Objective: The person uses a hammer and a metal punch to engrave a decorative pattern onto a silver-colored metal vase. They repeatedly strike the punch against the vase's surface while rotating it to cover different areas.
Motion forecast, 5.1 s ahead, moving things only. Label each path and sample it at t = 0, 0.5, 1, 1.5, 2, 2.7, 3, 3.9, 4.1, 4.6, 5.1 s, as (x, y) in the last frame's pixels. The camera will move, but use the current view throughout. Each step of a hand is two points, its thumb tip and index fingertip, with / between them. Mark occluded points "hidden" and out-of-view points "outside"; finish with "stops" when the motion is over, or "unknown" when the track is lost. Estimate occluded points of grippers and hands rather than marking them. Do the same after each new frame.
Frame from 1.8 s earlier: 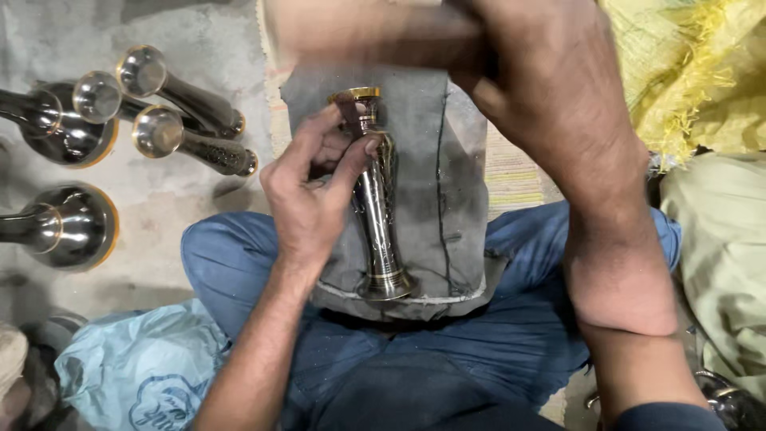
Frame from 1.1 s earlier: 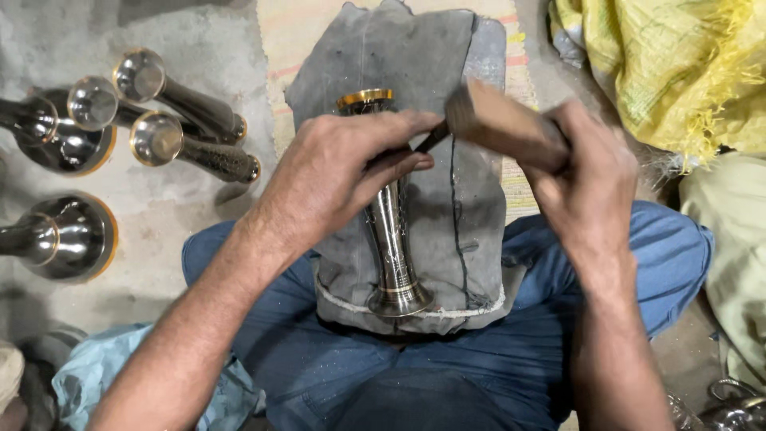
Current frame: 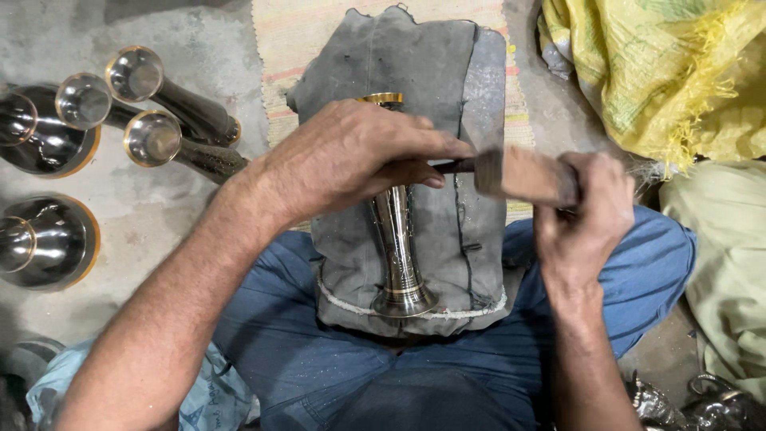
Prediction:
wooden block mallet: (529, 177) (527, 129) (455, 55) (384, 74) (434, 45) (511, 47) (523, 102) (653, 86) (555, 129) (505, 26) (425, 63)
metal punch: (448, 168) (430, 140) (345, 126) (343, 149) (375, 124) (401, 120) (425, 133) (426, 142) (422, 141) (375, 117) (342, 132)
left hand: (436, 184)/(466, 151) (419, 172)/(433, 128) (363, 148)/(349, 112) (368, 150)/(338, 145) (393, 154)/(374, 129) (404, 153)/(393, 109) (421, 162)/(426, 117) (412, 170)/(435, 128) (411, 169)/(428, 126) (382, 153)/(375, 109) (359, 151)/(342, 123)
right hand: (544, 176)/(568, 174) (550, 148)/(573, 136) (519, 60)/(530, 23) (466, 46)/(490, 8) (503, 61)/(520, 18) (526, 110)/(551, 78) (532, 125)/(547, 102) (553, 128)/(595, 107) (545, 127)/(575, 108) (521, 93)/(542, 62) (495, 59)/(481, 12)

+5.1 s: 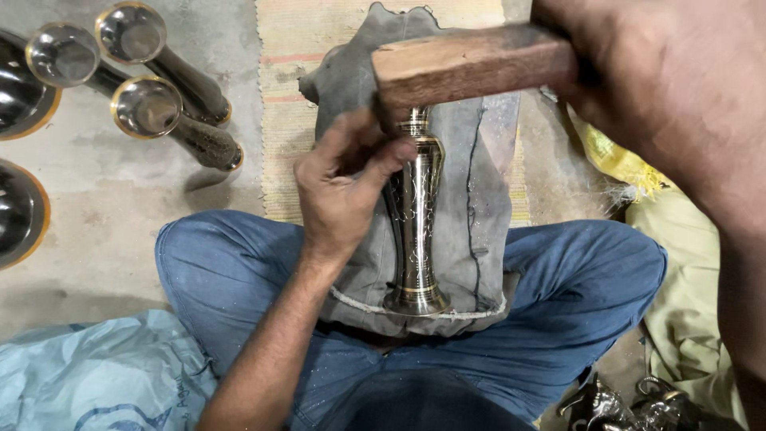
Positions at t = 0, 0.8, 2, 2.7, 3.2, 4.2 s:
wooden block mallet: (485, 66) (501, 22) (508, 92) (459, 65) (533, 98) (564, 90)
metal punch: (390, 126) (409, 116) (421, 137) (379, 120) (464, 105) (470, 118)
left hand: (406, 148)/(390, 116) (418, 151)/(414, 112) (415, 159)/(421, 127) (392, 137)/(378, 97) (455, 136)/(465, 92) (459, 153)/(465, 104)
right hand: (556, 70)/(553, 23) (541, 53)/(560, 14) (563, 105)/(582, 68) (533, 71)/(543, 37) (536, 137)/(563, 109) (540, 145)/(568, 132)

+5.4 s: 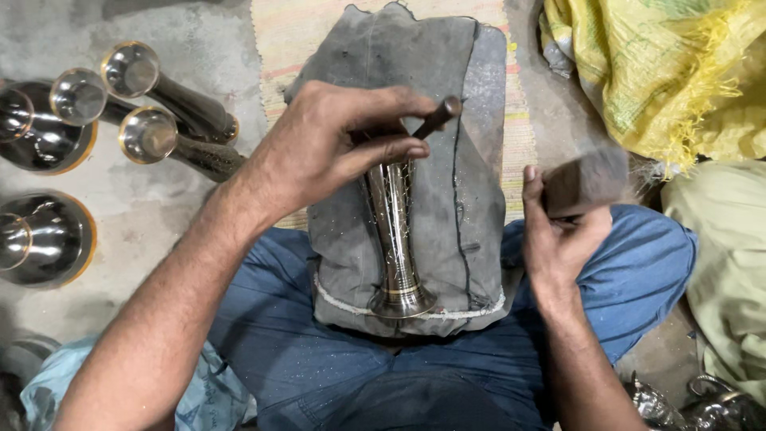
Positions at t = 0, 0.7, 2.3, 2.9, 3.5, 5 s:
wooden block mallet: (580, 186) (520, 134) hidden (359, 143) (389, 92) (423, 113)
metal punch: (431, 123) (432, 134) hidden (319, 257) (344, 278) (327, 209)
left hand: (419, 156)/(435, 110) (416, 162)/(433, 119) (353, 171)/(327, 175) (316, 247)/(295, 242) (361, 266)/(337, 260) (354, 210)/(333, 182)
right hand: (530, 175)/(542, 185) (537, 142)/(569, 135) unknown

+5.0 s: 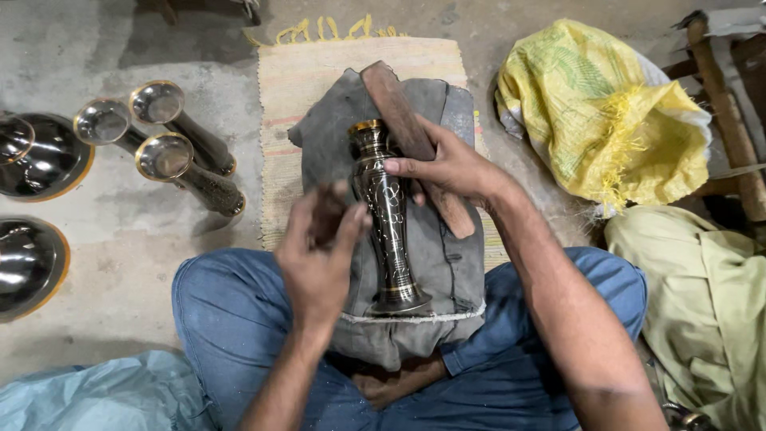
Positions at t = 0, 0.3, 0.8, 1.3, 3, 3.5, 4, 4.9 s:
wooden block mallet: (413, 144) (435, 103) (423, 42) (448, 93) (451, 115) (453, 59) (407, 96) (539, 149)
metal punch: (335, 213) (372, 132) (369, 136) (377, 135) (368, 131) (369, 131) (366, 147) (431, 159)
left hand: (358, 214)/(342, 191) (388, 150)/(367, 115) (385, 151)/(364, 131) (401, 150)/(386, 116) (384, 152)/(369, 123) (388, 154)/(371, 132) (388, 158)/(365, 141) (424, 183)/(433, 148)
right hand: (386, 170)/(388, 120) (422, 151)/(443, 105) (461, 77)/(466, 35) (489, 106)/(499, 73) (476, 146)/(477, 102) (469, 85)/(491, 63) (482, 96)/(488, 76) (501, 181)/(524, 162)

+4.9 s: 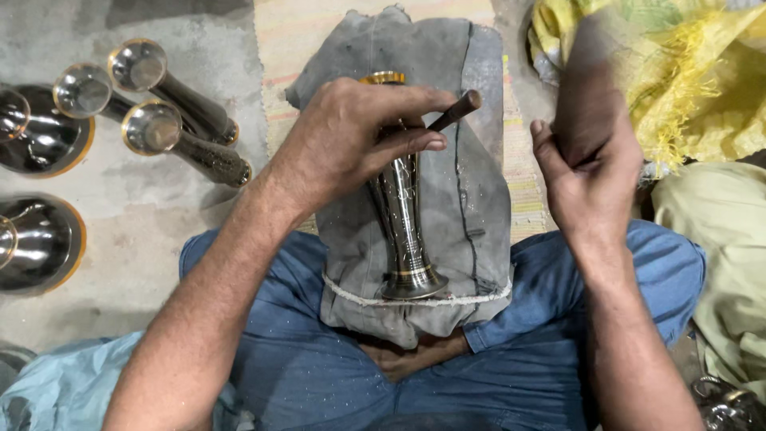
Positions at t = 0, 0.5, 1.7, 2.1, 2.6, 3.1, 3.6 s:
wooden block mallet: (589, 96) (523, 121) hidden outside (466, 55) (491, 76) (594, 111)
metal punch: (449, 116) (447, 133) (336, 115) (361, 101) (376, 110) (407, 113) (435, 142)
left hand: (439, 148)/(451, 101) (429, 154)/(443, 116) (366, 129)/(345, 116) (382, 127)/(362, 105) (393, 133)/(379, 94) (410, 142)/(406, 100) (424, 171)/(441, 127)

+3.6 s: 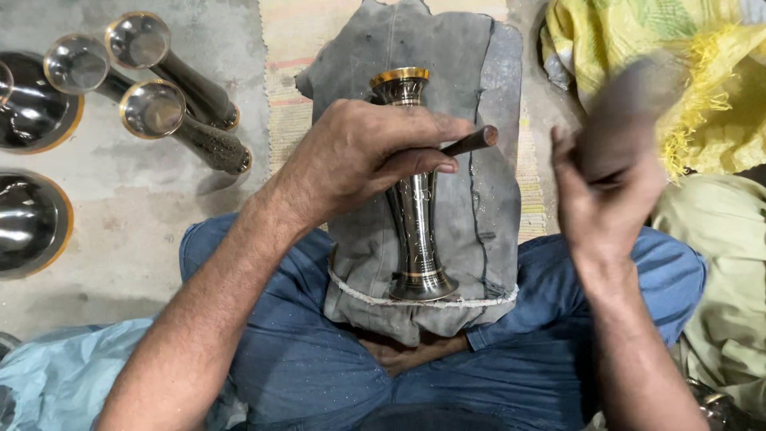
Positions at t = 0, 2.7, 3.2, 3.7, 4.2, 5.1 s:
wooden block mallet: (622, 120) hidden (536, 54) (586, 176) (540, 218) (487, 123)
metal punch: (464, 144) (391, 117) (449, 118) (474, 161) (471, 208) (367, 148)
left hand: (450, 173)/(471, 129) (413, 144)/(392, 122) (443, 159)/(444, 121) (456, 186)/(478, 147) (428, 201)/(470, 192) (395, 163)/(374, 148)

